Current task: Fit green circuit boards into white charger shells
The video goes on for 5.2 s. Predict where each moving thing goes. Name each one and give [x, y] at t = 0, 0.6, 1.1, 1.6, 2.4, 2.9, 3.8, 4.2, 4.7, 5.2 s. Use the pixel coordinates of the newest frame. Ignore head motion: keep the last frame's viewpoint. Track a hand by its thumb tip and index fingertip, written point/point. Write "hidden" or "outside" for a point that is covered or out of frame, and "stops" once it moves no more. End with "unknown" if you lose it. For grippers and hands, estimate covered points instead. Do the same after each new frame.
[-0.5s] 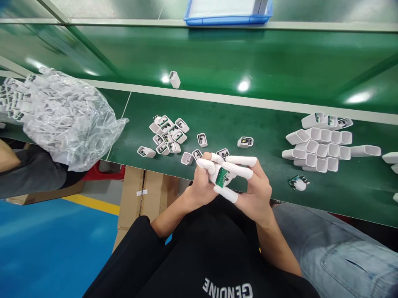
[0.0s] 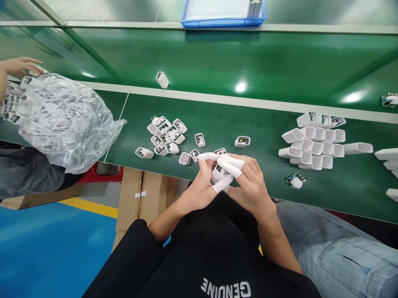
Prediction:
white charger shell: [218, 173] [227, 172] [231, 172] [242, 182] [244, 165] [247, 164] [248, 168] [246, 169] [248, 168] [247, 163]
green circuit board: [221, 170] hidden hidden hidden [247, 164] [249, 163] [250, 166] [250, 165] [249, 163] [249, 161]
left hand: [231, 182]/[223, 159] [226, 187]/[220, 163] [235, 178]/[226, 169] [242, 181]/[236, 171] [242, 169]/[251, 169] [246, 168]/[251, 168] [249, 171]/[252, 171] [237, 163]/[245, 161] [243, 165]/[248, 160] [245, 168]/[248, 163]
right hand: [223, 177]/[217, 163] [233, 180]/[227, 164] [234, 166]/[230, 168] [251, 186]/[246, 166] [271, 172]/[266, 168] stops

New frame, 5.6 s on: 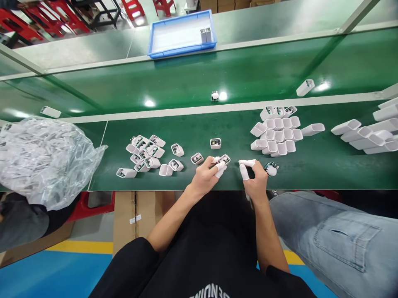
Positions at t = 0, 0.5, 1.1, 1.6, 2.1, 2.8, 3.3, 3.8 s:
white charger shell: [224, 161] [225, 162] [225, 162] [195, 156] [194, 154] [181, 147] [209, 169] [221, 171]
green circuit board: [225, 159] [226, 160] [225, 160] hidden hidden hidden hidden [221, 169]
left hand: [222, 167]/[224, 168] [223, 169]/[225, 171] [226, 168]/[232, 166] [188, 153]/[190, 147] [187, 153]/[191, 144] [176, 145]/[180, 140] [210, 173]/[209, 166] [223, 182]/[227, 177]
right hand: [242, 165]/[239, 164] [241, 165]/[238, 163] [242, 165]/[239, 163] [241, 166]/[238, 163] [240, 166]/[239, 163] [239, 166]/[238, 164] [239, 166]/[238, 164] [219, 142]/[217, 140]

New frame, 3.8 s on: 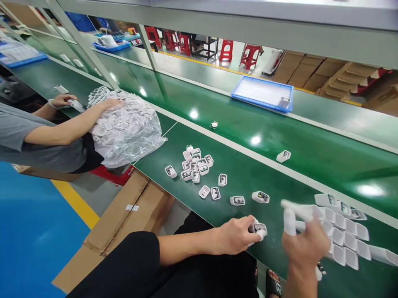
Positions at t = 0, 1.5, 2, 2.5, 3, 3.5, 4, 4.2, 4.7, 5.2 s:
white charger shell: [259, 229] [226, 129] [204, 118] stops
green circuit board: [260, 228] [226, 128] [240, 133] [240, 133] hidden hidden hidden hidden hidden hidden
white charger shell: [306, 226] [306, 226] [306, 226] [308, 226] [263, 234] [255, 231] [240, 228] [238, 225] [240, 222] [243, 221]
green circuit board: [214, 125] [297, 227] [316, 277] [321, 287] [287, 245] [267, 236] [254, 226] [255, 224] [265, 227] [248, 231]
left hand: [250, 239]/[257, 237] [226, 133]/[227, 126] [267, 212]/[273, 203] [300, 231]/[304, 222] [271, 254]/[270, 234] [266, 259]/[265, 232] [268, 255]/[249, 230] [264, 245]/[253, 220] [254, 230]/[252, 218] [252, 225]/[251, 218]
right hand: [282, 205]/[278, 200] [301, 218]/[292, 214] [304, 257]/[318, 260] [318, 266]/[324, 266] [301, 242]/[291, 234] [268, 240]/[278, 228] [255, 233]/[265, 217] [254, 229]/[266, 215] [266, 237]/[280, 222] [248, 244]/[271, 225]

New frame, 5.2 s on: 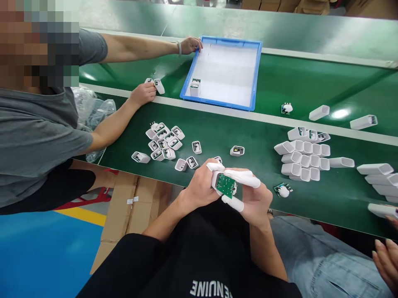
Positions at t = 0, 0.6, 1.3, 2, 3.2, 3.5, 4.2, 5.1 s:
white charger shell: [217, 180] [217, 181] [227, 186] [227, 178] [233, 187] [234, 176] stops
green circuit board: [226, 185] [222, 183] hidden hidden hidden [235, 175] stops
left hand: [225, 180]/[222, 175] [226, 183]/[222, 177] [226, 208]/[227, 175] [232, 200]/[220, 176] [232, 190]/[227, 185] [230, 183]/[234, 185] [233, 188]/[236, 178] [230, 185]/[237, 180]
right hand: [219, 198]/[233, 177] [218, 192]/[225, 173] [225, 201]/[231, 174] [231, 182]/[231, 166] [241, 189]/[240, 175] [240, 183]/[240, 174] [238, 183]/[237, 175] [240, 185]/[236, 179]

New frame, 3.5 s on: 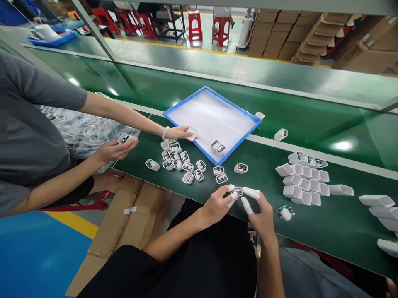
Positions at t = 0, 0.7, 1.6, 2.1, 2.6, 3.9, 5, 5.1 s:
white charger shell: [237, 193] [238, 193] [238, 194] [236, 196] [232, 181] [244, 200] [243, 194] [243, 194]
green circuit board: [238, 192] [239, 192] [239, 193] hidden hidden [246, 199] [244, 194] [244, 194]
white charger shell: [259, 117] [259, 117] [259, 117] [259, 117] [259, 117] hidden [244, 147] [237, 145]
green circuit board: [285, 213] [285, 213] [285, 213] [285, 213] [285, 213] [285, 213] [272, 201] [272, 201]
left hand: [233, 199]/[237, 202] [236, 204]/[239, 194] [233, 201]/[240, 196] [234, 202]/[240, 200] [227, 177]/[228, 175] [245, 206]/[250, 201] [236, 158]/[237, 154] [231, 148]/[232, 143]
right hand: [243, 199]/[243, 190] [241, 200]/[240, 191] [242, 202]/[239, 195] [242, 204]/[240, 197] [256, 191]/[252, 185] [275, 200]/[263, 198] [269, 204]/[272, 193] [268, 202]/[273, 193]

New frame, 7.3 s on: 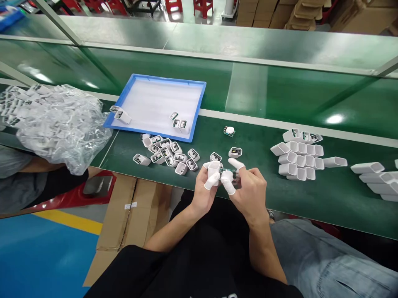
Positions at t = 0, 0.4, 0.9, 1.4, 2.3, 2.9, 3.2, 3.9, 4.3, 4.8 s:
white charger shell: [214, 171] [213, 177] [220, 185] [218, 185] [218, 185] [217, 185] [217, 186] [221, 195] [207, 185] [211, 185]
green circuit board: [228, 175] [228, 181] [248, 186] [230, 191] [227, 190] [221, 181] [220, 179] hidden hidden hidden
left hand: [221, 172]/[218, 167] [220, 184]/[219, 169] [226, 199]/[223, 172] [227, 202]/[225, 176] [227, 200]/[225, 175] [225, 199]/[220, 171] [228, 202]/[222, 170] [216, 220]/[217, 183] [204, 193]/[204, 182] [215, 191]/[209, 178]
right hand: [224, 175]/[228, 167] [226, 185]/[226, 170] [244, 196]/[253, 177] [228, 204]/[238, 185] [226, 202]/[234, 184] [222, 199]/[231, 175] [221, 194]/[223, 178] [216, 206]/[227, 184] [210, 183]/[207, 177] [213, 180]/[210, 176]

